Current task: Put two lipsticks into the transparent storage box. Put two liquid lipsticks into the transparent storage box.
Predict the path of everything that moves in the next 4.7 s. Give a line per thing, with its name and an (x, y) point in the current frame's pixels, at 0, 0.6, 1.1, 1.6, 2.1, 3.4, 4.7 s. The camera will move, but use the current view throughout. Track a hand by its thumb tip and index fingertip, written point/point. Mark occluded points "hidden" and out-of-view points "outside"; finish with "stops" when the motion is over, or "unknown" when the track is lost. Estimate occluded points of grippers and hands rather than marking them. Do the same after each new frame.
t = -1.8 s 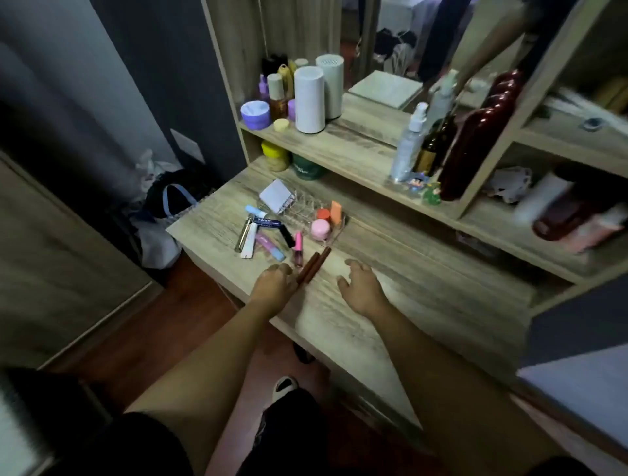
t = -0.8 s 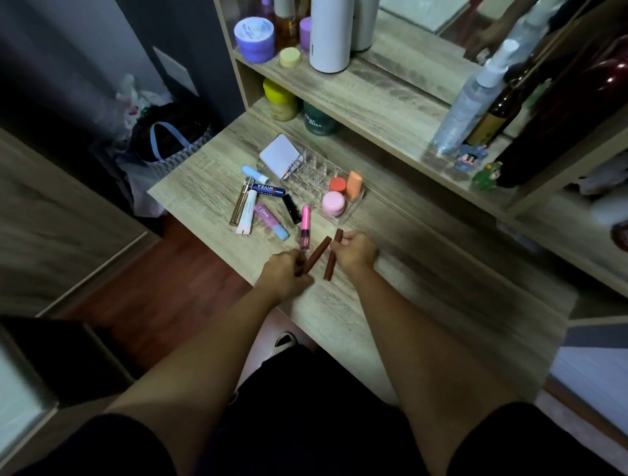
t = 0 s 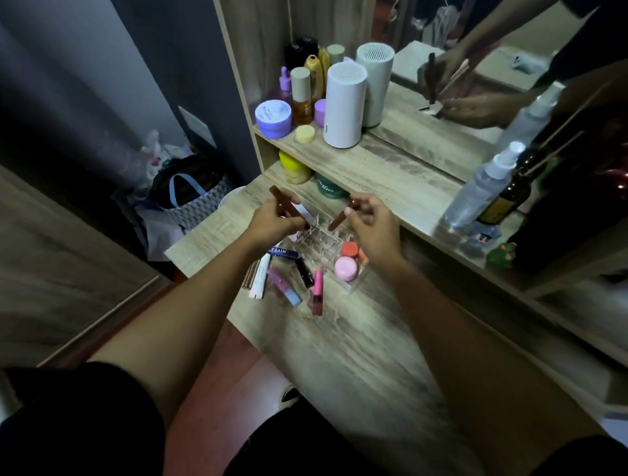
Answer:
slim brown lipstick: (287, 205) (311, 208) (320, 211) (321, 209) (316, 214) stops
metallic gold liquid lipstick: (249, 275) (249, 275) (249, 275) (249, 275) (249, 275) (258, 233) (307, 217)
pink liquid lipstick with blue cap: (285, 287) (285, 287) (285, 287) (285, 287) (285, 287) (306, 237) (344, 224)
left hand: (302, 224)/(301, 210) (315, 214)/(310, 205) (316, 218)/(316, 209) (316, 216)/(316, 206) (302, 217)/(304, 202) (261, 237)/(258, 223) (313, 225)/(304, 217)
right hand: (350, 211)/(350, 198) (334, 222)/(335, 210) (333, 228)/(333, 213) (333, 225)/(333, 212) (334, 228)/(345, 208) (308, 247)/(309, 229) (352, 221)/(343, 209)

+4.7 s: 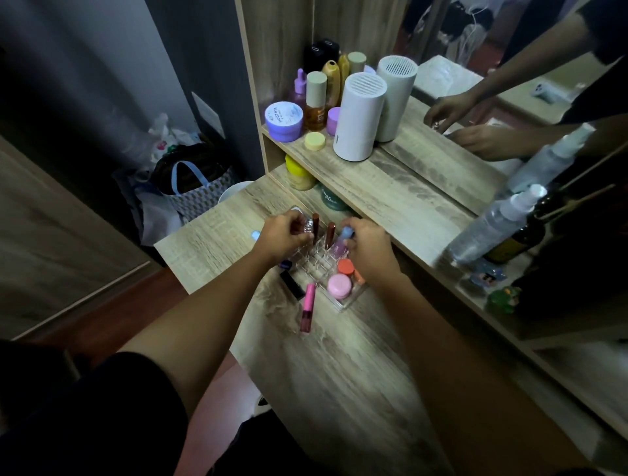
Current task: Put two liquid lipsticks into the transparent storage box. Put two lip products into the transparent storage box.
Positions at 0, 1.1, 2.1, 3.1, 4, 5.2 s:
light blue lip balm: (256, 236) (256, 236) (256, 236) (271, 235) (314, 251) (318, 249)
dark blue Nivea lip balm: (285, 264) (285, 264) (285, 264) (328, 260) stops
left hand: (310, 237)/(303, 227) (304, 242)/(302, 225) (246, 245)/(258, 231) (263, 238)/(263, 228) (306, 253)/(308, 244) (255, 279)/(248, 273)
right hand: (351, 239)/(344, 225) (337, 252)/(342, 241) (283, 265)/(277, 253) (323, 267)/(329, 253) (327, 268)/(333, 250) (297, 286)/(300, 275)

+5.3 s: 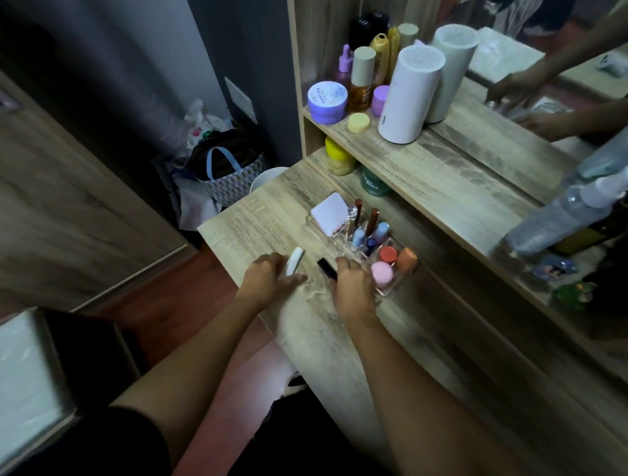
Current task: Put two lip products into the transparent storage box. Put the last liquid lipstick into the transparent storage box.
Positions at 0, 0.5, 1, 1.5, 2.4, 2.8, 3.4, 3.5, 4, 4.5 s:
white squeeze tube: (292, 264) (289, 256) (312, 226) (332, 228) (339, 232) (339, 232) (339, 232) (339, 232) hidden hidden
black lipstick: (329, 269) (330, 266) (358, 253) (353, 247) (348, 245) (350, 245) (350, 245) (350, 245) hidden hidden
hot pink liquid lipstick: (349, 295) (349, 295) (349, 295) (349, 295) (349, 295) (276, 281) (330, 247) (334, 245) (354, 250) (361, 251)
left hand: (300, 276)/(283, 270) (289, 261)/(285, 254) (311, 231)/(310, 221) (338, 238)/(334, 221) (321, 237)/(322, 222) (287, 285)/(269, 280) (329, 249)/(332, 240) (338, 246)/(335, 240) (355, 257)/(356, 243) (361, 255)/(364, 235)
right hand: (334, 272)/(338, 259) (333, 272)/(339, 256) (355, 258)/(366, 241) (349, 254)/(359, 240) (346, 255)/(358, 239) (318, 296)/(331, 275) (339, 313)/(356, 288) stops

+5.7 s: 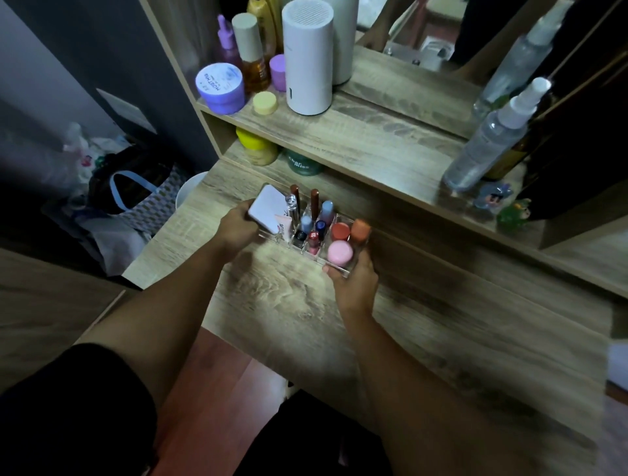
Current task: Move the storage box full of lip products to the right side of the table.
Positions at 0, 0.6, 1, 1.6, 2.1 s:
slim brown lipstick: (295, 196) (348, 221) (430, 260) (500, 287) (509, 280)
slim brown lipstick: (315, 203) (369, 230) (453, 272) (523, 300) (531, 293)
metallic gold liquid lipstick: (292, 207) (346, 234) (432, 275) (504, 305) (516, 298)
pink liquid lipstick with blue cap: (327, 212) (378, 237) (459, 278) (525, 306) (535, 298)
light blue lip balm: (306, 223) (359, 252) (443, 295) (513, 325) (525, 317)
dark blue Nivea lip balm: (320, 229) (372, 255) (452, 296) (518, 323) (528, 316)
white squeeze tube: (285, 227) (334, 254) (414, 295) (484, 324) (494, 320)
black lipstick: (299, 238) (347, 264) (429, 308) (497, 336) (508, 328)
hot pink liquid lipstick: (313, 242) (368, 274) (453, 321) (526, 351) (539, 344)
transparent storage box: (308, 232) (359, 260) (439, 301) (507, 330) (516, 323)
left hand: (264, 233)/(264, 208) (309, 258)/(313, 231) (385, 297)/(387, 267) (450, 321)/(447, 291) (461, 314)/(455, 286)
right hand: (324, 269)/(358, 242) (377, 302)/(426, 267) (453, 343)/(502, 313) (517, 370)/(558, 343) (530, 363)/(575, 329)

